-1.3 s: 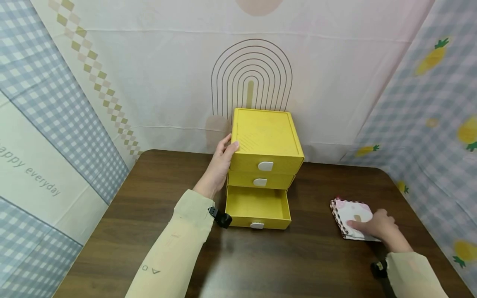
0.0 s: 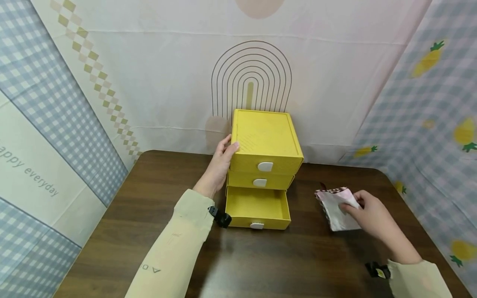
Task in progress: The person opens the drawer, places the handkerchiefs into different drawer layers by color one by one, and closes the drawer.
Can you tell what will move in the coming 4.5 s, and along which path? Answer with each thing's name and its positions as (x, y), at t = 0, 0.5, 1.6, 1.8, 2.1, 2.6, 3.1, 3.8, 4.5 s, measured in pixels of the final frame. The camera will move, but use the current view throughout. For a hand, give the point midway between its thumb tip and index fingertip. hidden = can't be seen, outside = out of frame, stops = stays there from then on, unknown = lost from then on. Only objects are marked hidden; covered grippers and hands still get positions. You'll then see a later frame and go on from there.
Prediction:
white folded handkerchief with checkered trim: (339, 209) (288, 199) (249, 201) (251, 203) stops
right hand: (345, 204) (298, 192) (263, 204) (263, 207) (264, 208) (269, 206) (263, 206) (261, 232) (260, 227)

